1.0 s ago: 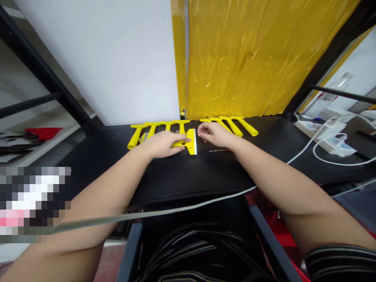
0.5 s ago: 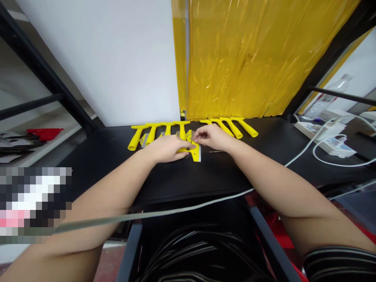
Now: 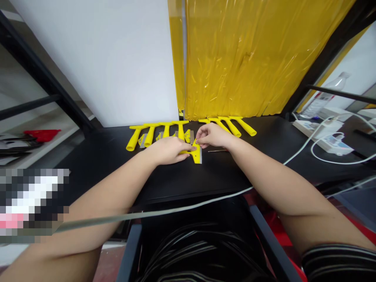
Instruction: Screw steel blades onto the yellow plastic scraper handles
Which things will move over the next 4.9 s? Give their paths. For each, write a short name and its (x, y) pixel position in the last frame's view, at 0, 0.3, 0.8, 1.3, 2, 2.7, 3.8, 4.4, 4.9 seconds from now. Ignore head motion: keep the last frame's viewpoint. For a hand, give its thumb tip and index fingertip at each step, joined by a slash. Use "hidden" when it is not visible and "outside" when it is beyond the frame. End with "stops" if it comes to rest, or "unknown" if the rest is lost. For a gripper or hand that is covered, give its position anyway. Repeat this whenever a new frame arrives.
yellow scraper with steel blade: (188, 151) (187, 148) (183, 143) (184, 142) (183, 141) (171, 138) (178, 142) stops
left hand: (187, 155)/(194, 151) (186, 153)/(193, 149) (186, 146)/(190, 142) (187, 146)/(191, 140) (185, 144)/(192, 138) (181, 125)/(177, 122) (188, 128)/(180, 125) stops
right hand: (195, 146)/(197, 141) (196, 142)/(198, 137) (194, 146)/(193, 144) (193, 145)/(196, 140) (210, 132)/(208, 131) (201, 128)/(201, 129) (194, 127)/(197, 128) (195, 130)/(201, 128) (197, 129)/(197, 130)

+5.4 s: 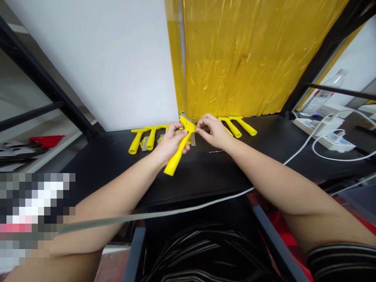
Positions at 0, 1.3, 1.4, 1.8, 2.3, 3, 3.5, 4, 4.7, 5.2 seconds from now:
yellow scraper with steel blade: (182, 145) (173, 145) (174, 145) (174, 144) stops
small screwdriver: (220, 151) (212, 148) (207, 139) (203, 136) (203, 136) (204, 137) (203, 133) (202, 127) (203, 125) (203, 124)
left hand: (189, 130)/(183, 128) (184, 130)/(178, 127) (182, 130)/(177, 126) (182, 129)/(177, 126) (182, 129)/(177, 126) (181, 130)/(176, 127) (182, 130)/(177, 127) (181, 127)/(174, 125) stops
right hand: (197, 130)/(198, 131) (220, 151)/(221, 149) (212, 146)/(213, 144) (205, 140)/(207, 141) (205, 139)/(208, 141) (206, 140)/(208, 141) (205, 134)/(206, 137) (204, 126)/(206, 133) (203, 128)/(207, 126) (206, 120)/(209, 131)

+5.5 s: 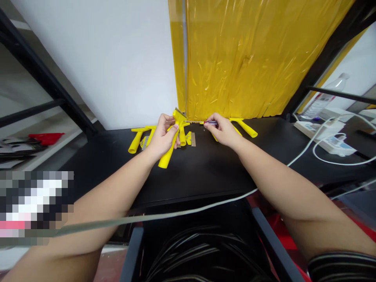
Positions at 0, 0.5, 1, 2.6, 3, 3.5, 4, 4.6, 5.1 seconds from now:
yellow scraper with steel blade: (173, 140) (173, 139) (173, 139) (169, 139) (174, 144) (179, 150) (181, 150) stops
small screwdriver: (203, 123) (199, 122) (198, 122) (205, 152) stops
left hand: (182, 125)/(173, 122) (182, 123)/(174, 119) (181, 125)/(175, 118) (176, 127)/(172, 124) (184, 133)/(182, 130) (192, 138)/(188, 133) (195, 140)/(190, 136) (193, 139)/(192, 135) (192, 139)/(191, 135)
right hand: (203, 125)/(208, 126) (203, 122)/(207, 126) (199, 124)/(207, 132) (206, 132)/(205, 134) (196, 131)/(196, 132) (193, 132)/(194, 135) (192, 135)/(200, 134) (194, 134)/(199, 127) (196, 134)/(194, 134)

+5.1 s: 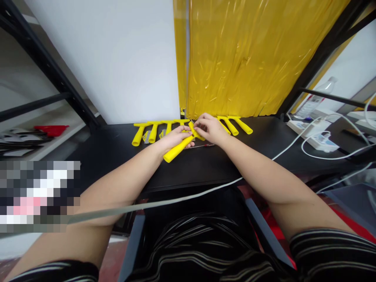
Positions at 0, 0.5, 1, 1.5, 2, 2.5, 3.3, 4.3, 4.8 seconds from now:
yellow scraper with steel blade: (184, 143) (184, 144) (178, 141) (177, 141) (178, 141) (177, 141) (175, 138) stops
small screwdriver: (204, 146) (204, 146) (202, 147) (202, 124) (202, 127) (201, 123) (201, 124) (199, 120) (199, 121)
left hand: (192, 134)/(191, 131) (191, 134)/(191, 131) (185, 130)/(185, 128) (184, 129)/(182, 126) (185, 129)/(183, 126) (186, 129)/(184, 125) (182, 126)/(181, 122) (180, 124)/(178, 121) (181, 124)/(178, 121)
right hand: (196, 129)/(194, 129) (197, 126)/(198, 127) (208, 149)/(207, 149) (203, 129)/(205, 127) (203, 130)/(204, 128) (202, 122)/(204, 128) (198, 128)/(201, 125) (201, 119)/(203, 125) (201, 119)/(203, 128)

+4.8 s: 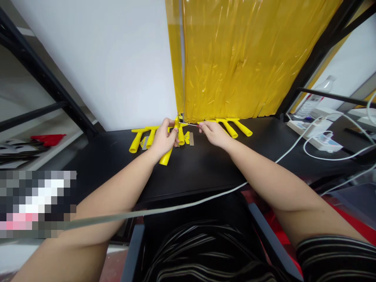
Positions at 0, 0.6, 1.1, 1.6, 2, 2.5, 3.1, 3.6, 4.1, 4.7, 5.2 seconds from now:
yellow scraper with steel blade: (172, 143) (172, 141) (173, 142) (173, 133) (183, 140) (183, 134) (196, 129) (196, 131) (198, 133) (199, 129) (197, 128)
small screwdriver: (197, 125) (196, 125) (197, 125) (201, 124) (191, 143) (186, 144) hidden hidden hidden hidden hidden
left hand: (179, 129)/(176, 126) (179, 127)/(175, 123) (182, 128)/(178, 124) (178, 130)/(173, 120) (183, 137)/(175, 124) (182, 133)/(168, 124) (185, 137)/(180, 128) (187, 142)/(190, 140) (200, 145)/(200, 137) (203, 141)/(203, 139) (201, 140)/(200, 138)
right hand: (199, 124)/(201, 133) (195, 123)/(202, 132) (195, 125)/(200, 133) (201, 134)/(200, 133) (186, 157)/(183, 148) (188, 152)/(182, 138) (201, 132)/(204, 131) (198, 137)/(199, 135) (210, 137)/(214, 132) (206, 137)/(211, 133) (205, 137)/(211, 133)

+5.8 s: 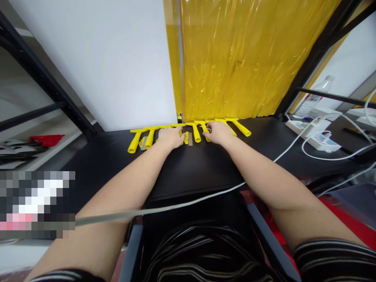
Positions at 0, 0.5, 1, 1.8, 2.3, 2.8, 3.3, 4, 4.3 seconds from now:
small screwdriver: (207, 129) (207, 129) (202, 119) (211, 116) (204, 125) (200, 128) (195, 148) stops
yellow scraper handle: (179, 129) (178, 130) (198, 115) (209, 113) (202, 120) (188, 130) (170, 142) (175, 144) (175, 145)
steel blade: (190, 139) (190, 139) (190, 141) (190, 144) (186, 155) (187, 158) (185, 159) (191, 162) (194, 158)
small yellow clamp plate: (186, 139) (186, 139) hidden hidden (185, 149) (185, 153) stops
left hand: (185, 134)/(181, 131) (181, 134)/(177, 131) (195, 128)/(193, 120) (187, 145)/(192, 145) (181, 159)/(190, 158) (193, 138)/(191, 137) (175, 136)/(175, 142) (177, 154)/(177, 149) (181, 160)/(178, 150)
right hand: (204, 133)/(207, 129) (205, 132)/(206, 129) (194, 121)/(196, 126) (203, 121)/(206, 122) (198, 131)/(201, 131) (189, 139)/(191, 133) (196, 157)/(191, 157) (200, 159)/(197, 158) (203, 158)/(203, 156)

